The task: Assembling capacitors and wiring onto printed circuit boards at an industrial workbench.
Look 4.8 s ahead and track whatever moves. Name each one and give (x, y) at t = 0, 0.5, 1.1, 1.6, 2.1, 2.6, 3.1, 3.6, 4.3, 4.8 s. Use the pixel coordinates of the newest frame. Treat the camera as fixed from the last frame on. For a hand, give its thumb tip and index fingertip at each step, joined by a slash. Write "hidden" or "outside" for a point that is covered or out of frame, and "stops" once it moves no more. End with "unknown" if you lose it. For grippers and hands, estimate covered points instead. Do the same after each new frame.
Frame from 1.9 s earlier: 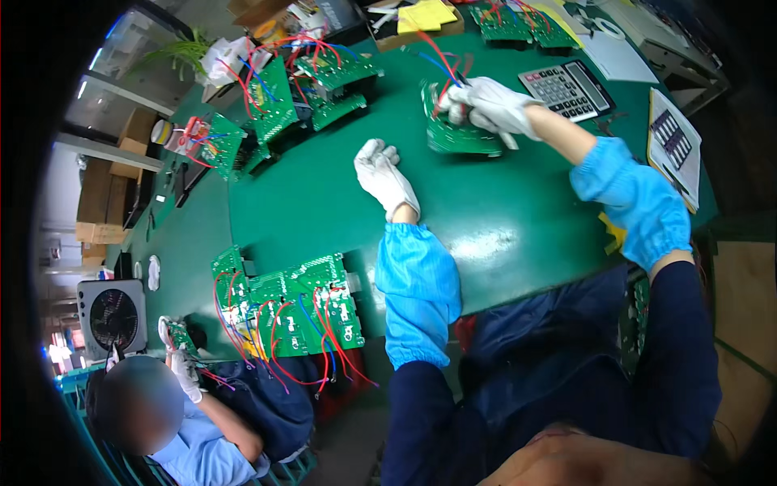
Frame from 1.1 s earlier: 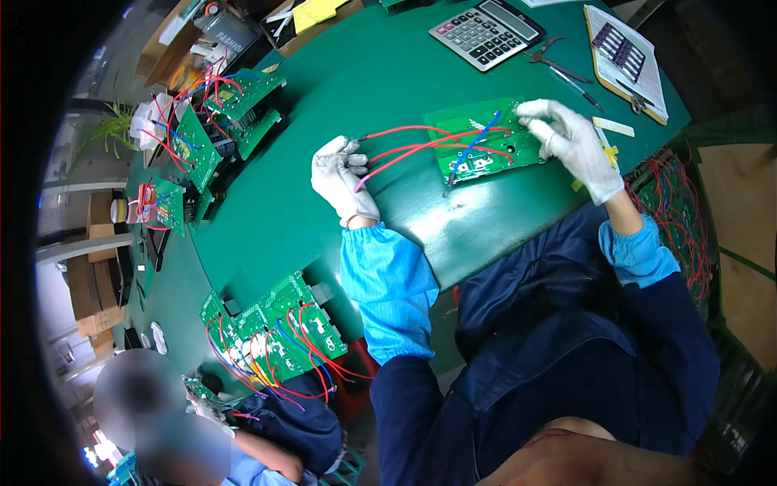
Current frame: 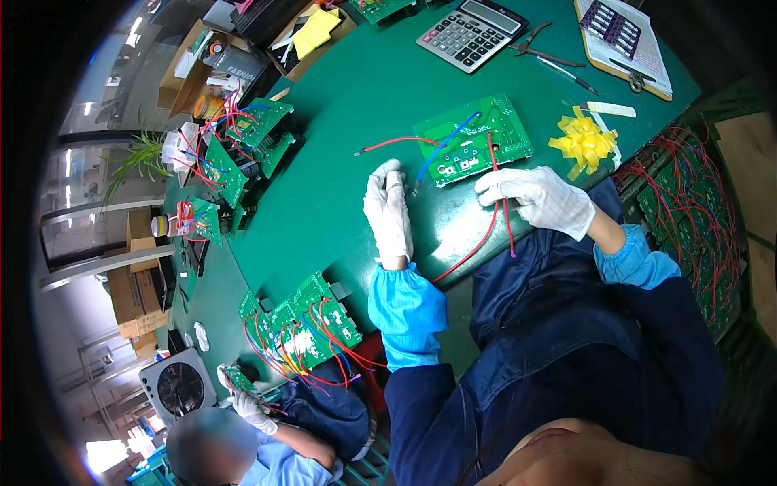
green circuit board with red and blue wires: (474, 140) (473, 142) (483, 160) (490, 169) (485, 179) stops
small scraper blade with white handle: hidden (574, 131) (576, 150) (541, 128) (464, 169) (463, 173) (462, 160) (462, 162) (455, 173) (461, 174)
left hand: (394, 172)/(396, 163) (419, 156)/(416, 123) (423, 147)/(437, 133) (428, 151)/(437, 146) (433, 153)/(451, 149) (434, 152)/(451, 145) (432, 155)/(448, 146) (433, 155)/(450, 148) (439, 157)/(453, 149) (436, 151)/(452, 148)
right hand: (514, 195)/(492, 197) (549, 134)/(541, 123) (548, 154)/(540, 154) (554, 143)/(554, 120) (484, 163)/(470, 154) (484, 169)/(468, 161) (487, 157)/(470, 145) (484, 159)/(471, 150) (481, 167)/(461, 162) (493, 173)/(462, 164)

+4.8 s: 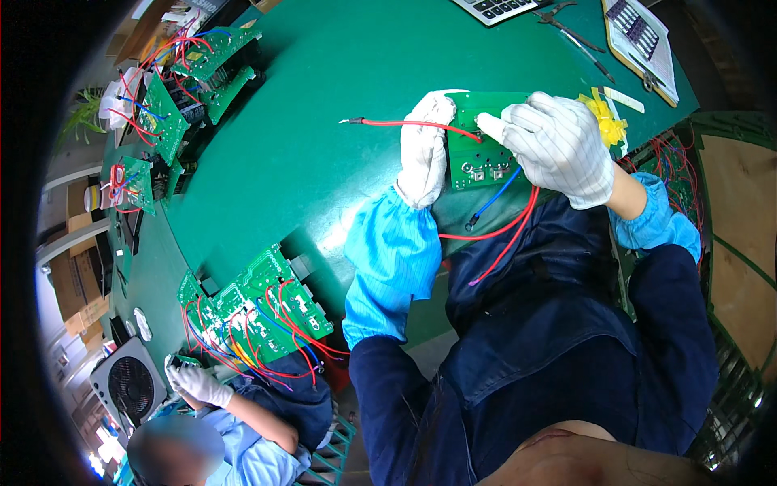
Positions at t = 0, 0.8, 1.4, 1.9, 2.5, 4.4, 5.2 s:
small scraper blade with white handle: (481, 132) (477, 138) (484, 115) (499, 116) (575, 121) (562, 122) (569, 128)
left hand: (447, 100)/(466, 100) (442, 102)/(463, 101) (428, 102)/(450, 101) (437, 102)/(460, 103) (424, 104)/(443, 100) (399, 101)/(428, 107) (404, 99)/(432, 108)
right hand: (518, 138)/(489, 121) (513, 136)/(488, 124) (512, 121)/(502, 107) (524, 124)/(516, 103) (546, 140)/(554, 114) (551, 142)/(547, 113) (546, 136)/(531, 122)

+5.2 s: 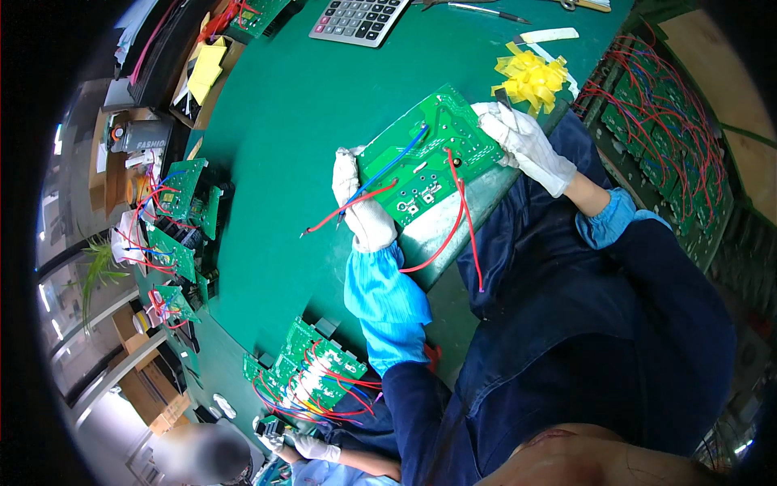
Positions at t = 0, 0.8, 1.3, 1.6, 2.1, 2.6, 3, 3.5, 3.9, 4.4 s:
green circuit board with red and blue wires: (430, 154) (433, 153) (431, 155) (435, 154) (435, 153) (436, 151) (436, 151) (439, 149) (440, 145) (453, 128)
small scraper blade with white handle: (504, 101) (512, 98) (512, 98) (516, 96) (516, 95) (517, 93) (518, 93) (517, 91) hidden hidden
left hand: (338, 160)/(368, 152) (343, 155)/(368, 150) (343, 162)/(370, 156) (349, 166)/(362, 147) (357, 163)/(365, 144) (357, 162)/(363, 143) (357, 158)/(370, 143) (360, 160)/(370, 144) (368, 153)/(364, 139) (372, 122)/(388, 135)
right hand: (481, 123)/(468, 113) (491, 142)/(478, 112) (486, 119)/(476, 114) (490, 115)/(480, 112) (491, 117)/(484, 111) (491, 116)/(485, 107) (492, 112)/(483, 110) (495, 110)/(486, 109) (496, 118)/(494, 97) (509, 109)/(504, 80)

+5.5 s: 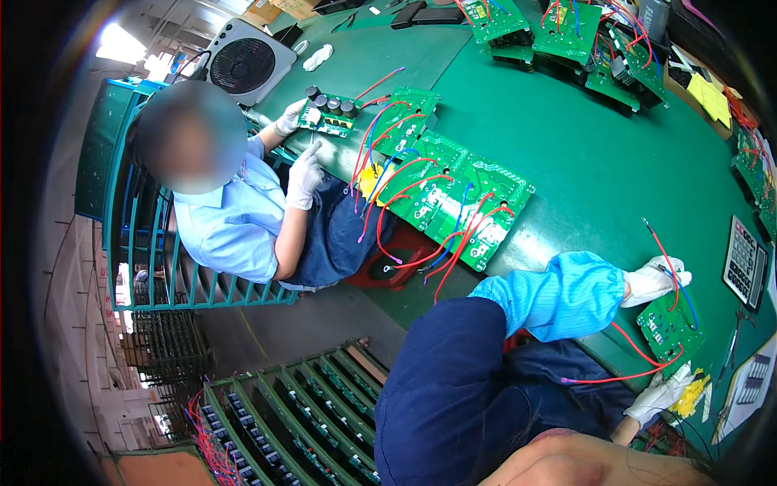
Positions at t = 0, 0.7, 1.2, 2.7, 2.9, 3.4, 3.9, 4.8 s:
green circuit board with red and blue wires: (671, 330) (671, 325) (668, 328) (663, 329) (657, 322) (664, 322) stops
left hand: (691, 283)/(677, 271) (689, 278)/(671, 281) (686, 278)/(672, 285) (682, 283)/(668, 289) (676, 272)/(662, 279) (672, 263)/(669, 274) (679, 266)/(669, 279) (677, 260)/(670, 273)
right hand: (672, 370)/(690, 361) (679, 371)/(690, 365) (683, 372)/(686, 367) (677, 373)/(679, 365) (670, 365)/(673, 356) stops

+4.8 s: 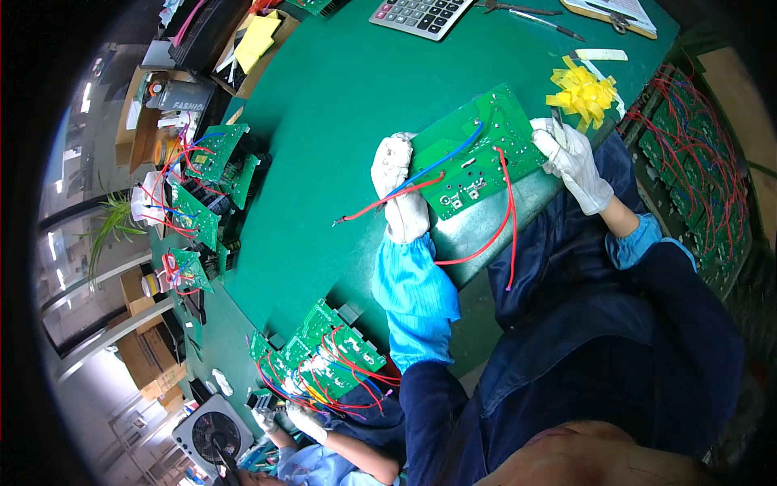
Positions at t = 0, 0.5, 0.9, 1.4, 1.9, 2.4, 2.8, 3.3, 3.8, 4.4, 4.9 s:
small scraper blade with white handle: (557, 119) (556, 120) (522, 86) (482, 163) (490, 174) hidden hidden hidden (483, 191) hidden hidden
left hand: (392, 142)/(413, 144) (394, 140)/(410, 151) (407, 138)/(414, 151) (408, 137)/(413, 154) (404, 136)/(413, 152) (408, 138)/(413, 155) stops
right hand: (534, 150)/(531, 130) (533, 141)/(527, 131) (536, 108)/(536, 77) (508, 151)/(491, 142) (516, 175)/(510, 147) (513, 151)/(497, 145) (502, 155)/(485, 150) (502, 159)/(482, 157) (498, 185)/(489, 170) (502, 170)/(479, 165) (503, 171)/(480, 166)

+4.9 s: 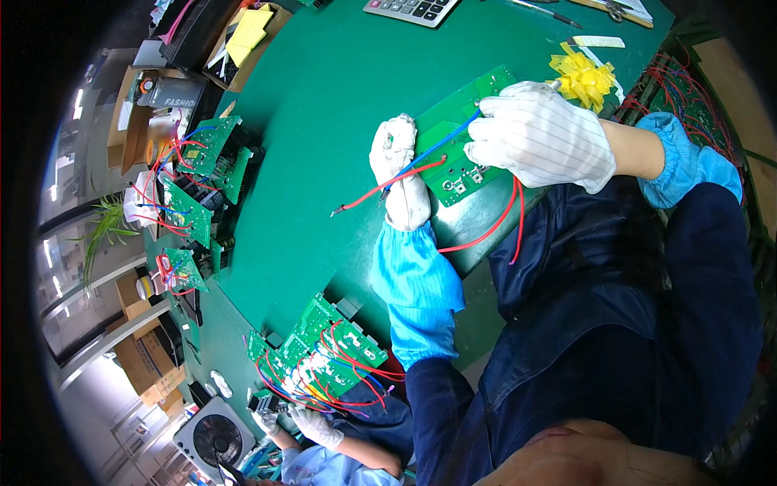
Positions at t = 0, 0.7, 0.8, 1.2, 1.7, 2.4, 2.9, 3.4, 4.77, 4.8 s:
small scraper blade with white handle: hidden (476, 177) (476, 174) (475, 165) (473, 152) (530, 94) (528, 95) (530, 96) (523, 99) (523, 99)
left hand: (406, 126)/(414, 134) (404, 121)/(410, 137) (406, 120)/(411, 135) (405, 126)/(413, 132) (404, 119)/(408, 137) (393, 128)/(405, 141) (381, 132)/(403, 130) (382, 129)/(415, 136) (396, 135)/(415, 139) (396, 134)/(415, 139)
right hand: (504, 155)/(481, 150) (505, 165)/(494, 162) (502, 148)/(489, 144) (504, 154)/(488, 152) (488, 144)/(480, 141) (526, 100)/(520, 114) (528, 112)/(519, 119) (524, 111)/(527, 125) (539, 133)/(522, 104) (538, 135)/(521, 105)

